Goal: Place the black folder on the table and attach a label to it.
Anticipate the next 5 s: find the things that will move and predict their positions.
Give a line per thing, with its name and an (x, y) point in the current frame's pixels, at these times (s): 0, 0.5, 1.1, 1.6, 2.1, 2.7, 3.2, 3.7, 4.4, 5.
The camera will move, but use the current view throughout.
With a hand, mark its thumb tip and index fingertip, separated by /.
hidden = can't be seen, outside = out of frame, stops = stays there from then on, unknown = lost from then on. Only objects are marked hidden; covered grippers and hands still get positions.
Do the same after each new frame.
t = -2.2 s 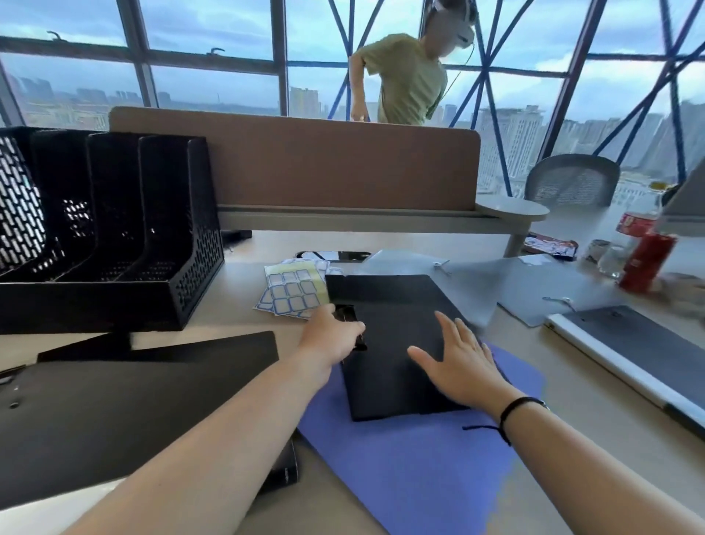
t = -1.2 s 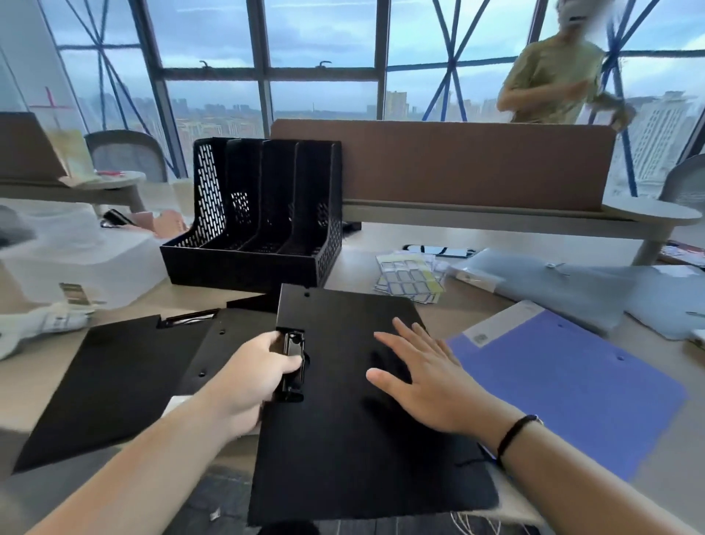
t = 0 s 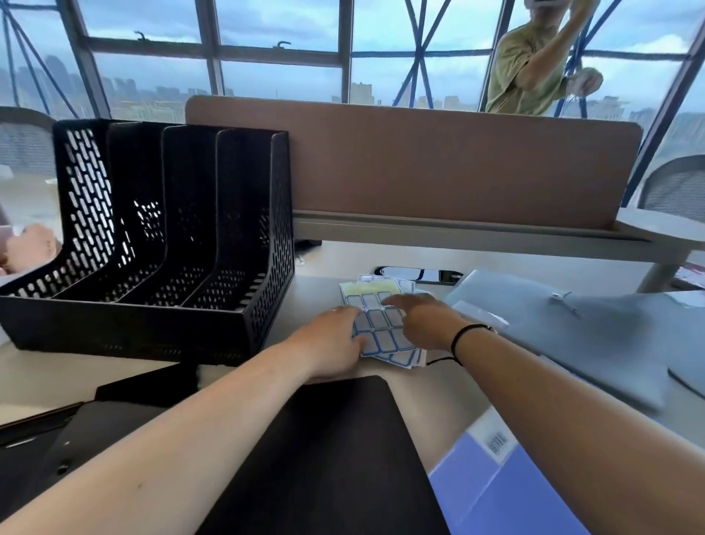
black clip folder: (325, 474) (325, 474) (325, 474) (324, 519) (330, 522) outside outside outside outside outside
blue-bordered white label: hidden hidden (379, 336) (368, 392) (365, 394) (374, 381) (405, 457) (341, 491) (345, 488) (347, 488)
left hand: (365, 334)/(361, 312) (379, 339)/(359, 325) (351, 315)/(346, 318) (336, 394)/(330, 372) (359, 414)/(340, 368) (330, 427)/(315, 379) (351, 501)/(329, 414) outside/(341, 429) (331, 495)/(335, 436) (348, 475)/(343, 434)
right hand: (412, 322)/(383, 302) (392, 307)/(385, 307) (385, 326)/(390, 332) (362, 394)/(380, 390) (358, 399)/(371, 394) (368, 416)/(383, 376) (402, 446)/(409, 458) (343, 499)/(355, 495) (347, 486)/(358, 482) (347, 486)/(379, 440)

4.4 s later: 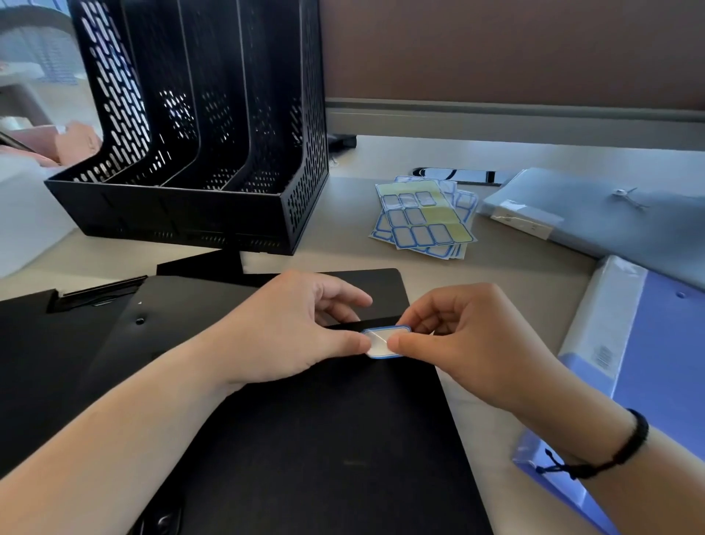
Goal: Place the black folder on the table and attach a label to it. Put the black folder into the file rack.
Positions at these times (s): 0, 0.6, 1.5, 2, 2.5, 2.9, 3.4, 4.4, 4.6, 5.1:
black clip folder: (325, 458) (327, 456) (328, 443) (326, 448) (335, 448) (326, 459) (319, 467) (201, 293) (149, 224) outside
blue-bordered white label: (384, 342) (386, 342) (394, 340) (391, 341) (394, 343) (392, 349) (382, 354) (229, 45) outside outside
left hand: (371, 347)/(375, 303) (388, 331)/(383, 299) (405, 310)/(330, 330) (394, 359)/(379, 348) (399, 302)/(333, 330) (402, 364)/(355, 353) (381, 320)/(336, 351) (8, 165)/(13, 144) outside/(38, 221) outside
right hand: (386, 340)/(397, 336) (387, 338)/(419, 304) (404, 303)/(398, 345) (393, 322)/(395, 350) (376, 352)/(384, 345) (386, 300)/(392, 351) (383, 361)/(383, 355) (257, 195)/(260, 209) (203, 130)/(205, 135) (83, 142)/(115, 83)

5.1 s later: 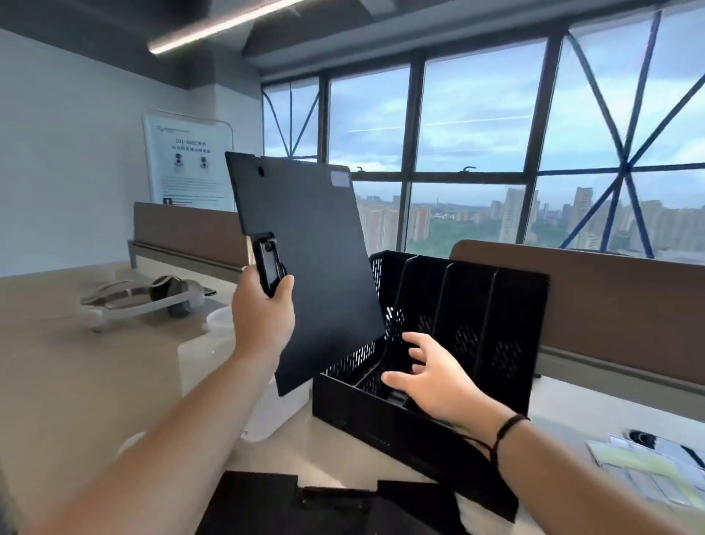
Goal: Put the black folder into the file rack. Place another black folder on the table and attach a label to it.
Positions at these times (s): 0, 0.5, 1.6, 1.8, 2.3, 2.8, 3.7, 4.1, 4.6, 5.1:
black clip folder: (314, 265) (367, 274) (349, 300) stops
blue-bordered white label: (339, 178) (396, 206) (385, 243) stops
sheets of blue-bordered labels: (650, 472) (650, 472) (650, 472) (650, 472) (650, 472) (650, 472) (650, 472) (650, 472) (659, 520) outside
left hand: (286, 276)/(279, 282) (346, 286)/(334, 278) (454, 465)/(439, 403) outside outside outside outside outside outside/(665, 532) outside
right hand: (382, 374)/(403, 329) (377, 401)/(388, 367) (498, 498)/(494, 441) outside outside unknown

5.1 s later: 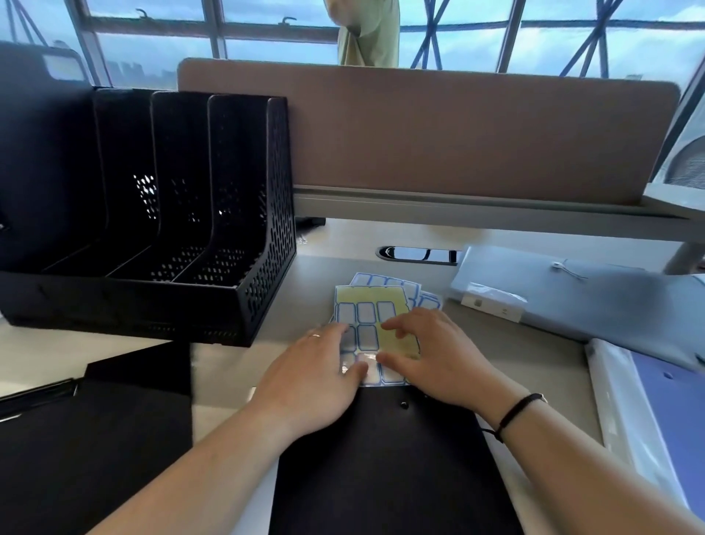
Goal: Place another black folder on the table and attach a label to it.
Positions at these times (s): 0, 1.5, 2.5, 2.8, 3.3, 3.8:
black folder with white spine: (380, 474) (380, 474) outside stops
blue-bordered white label: (386, 311) (466, 367) (510, 461) (510, 466) stops
sheets of blue-bordered labels: (374, 331) (380, 332) (393, 338) stops
left hand: (366, 352)/(352, 315) (367, 360)/(358, 318) (449, 418)/(445, 419) (444, 437)/(447, 422) (444, 441)/(449, 420) (449, 445)/(449, 421)
right hand: (376, 350)/(379, 319) (471, 357)/(468, 345) (453, 442)/(474, 438) (459, 443)/(475, 443) stops

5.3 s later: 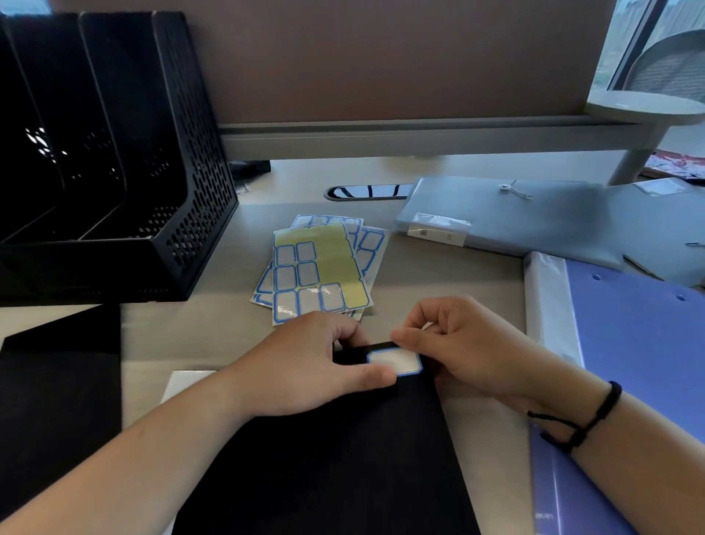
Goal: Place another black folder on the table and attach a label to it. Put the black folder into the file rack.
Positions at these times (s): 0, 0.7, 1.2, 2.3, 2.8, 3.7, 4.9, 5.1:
black folder with white spine: (325, 458) (326, 463) (326, 460) (308, 485) (316, 481) (46, 349) outside outside
blue-bordered white label: (394, 362) (394, 364) (390, 363) (385, 353) (388, 272) (172, 91) outside outside
left hand: (396, 368)/(365, 367) (382, 339)/(359, 365) (382, 334)/(363, 363) (351, 361)/(363, 365) (223, 283)/(213, 253) outside outside outside
right hand: (387, 333)/(403, 347) (388, 342)/(402, 351) (393, 365)/(403, 350) (419, 383)/(402, 351) (423, 349)/(375, 296) (129, 210)/(174, 117) outside outside

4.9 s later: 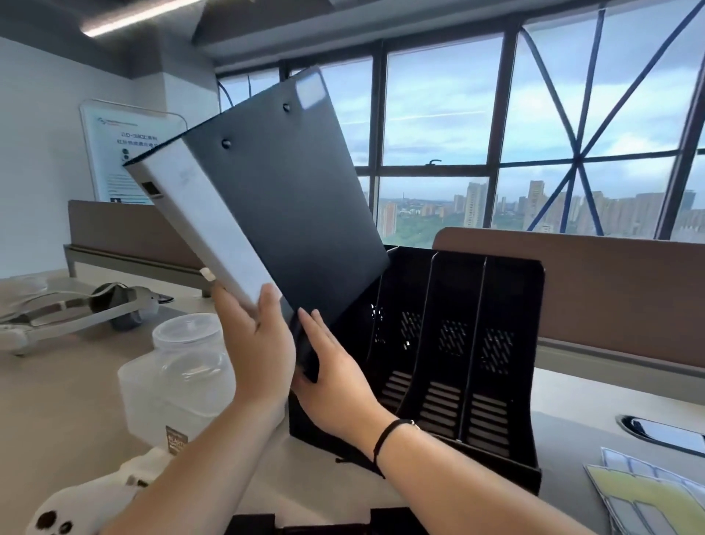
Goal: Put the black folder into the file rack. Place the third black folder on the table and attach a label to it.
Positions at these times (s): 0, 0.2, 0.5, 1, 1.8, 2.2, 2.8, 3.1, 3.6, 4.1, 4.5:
black folder with white spine: (281, 210) (280, 204) (279, 210) (309, 222) (342, 287) (333, 299) stops
black clip folder: (325, 526) (325, 526) (325, 526) (325, 526) (325, 526) (325, 526) outside outside outside outside outside
blue-bordered white label: (311, 89) (322, 76) (317, 78) (343, 121) (384, 219) (370, 234) stops
sheets of blue-bordered labels: (650, 499) (650, 499) (650, 499) (650, 499) (650, 499) (650, 499) (650, 499) (650, 499) (650, 499) outside outside
left hand: (267, 286)/(248, 285) (268, 285)/(243, 276) (265, 283)/(241, 274) (299, 264)/(277, 251) (319, 321)/(310, 318) (285, 342)/(279, 322) outside outside outside outside outside
right hand: (286, 368)/(303, 306) (287, 372)/(304, 309) (287, 368)/(300, 309) (307, 356)/(322, 298) (319, 402)/(333, 348) (336, 437)/(333, 373) outside outside unknown

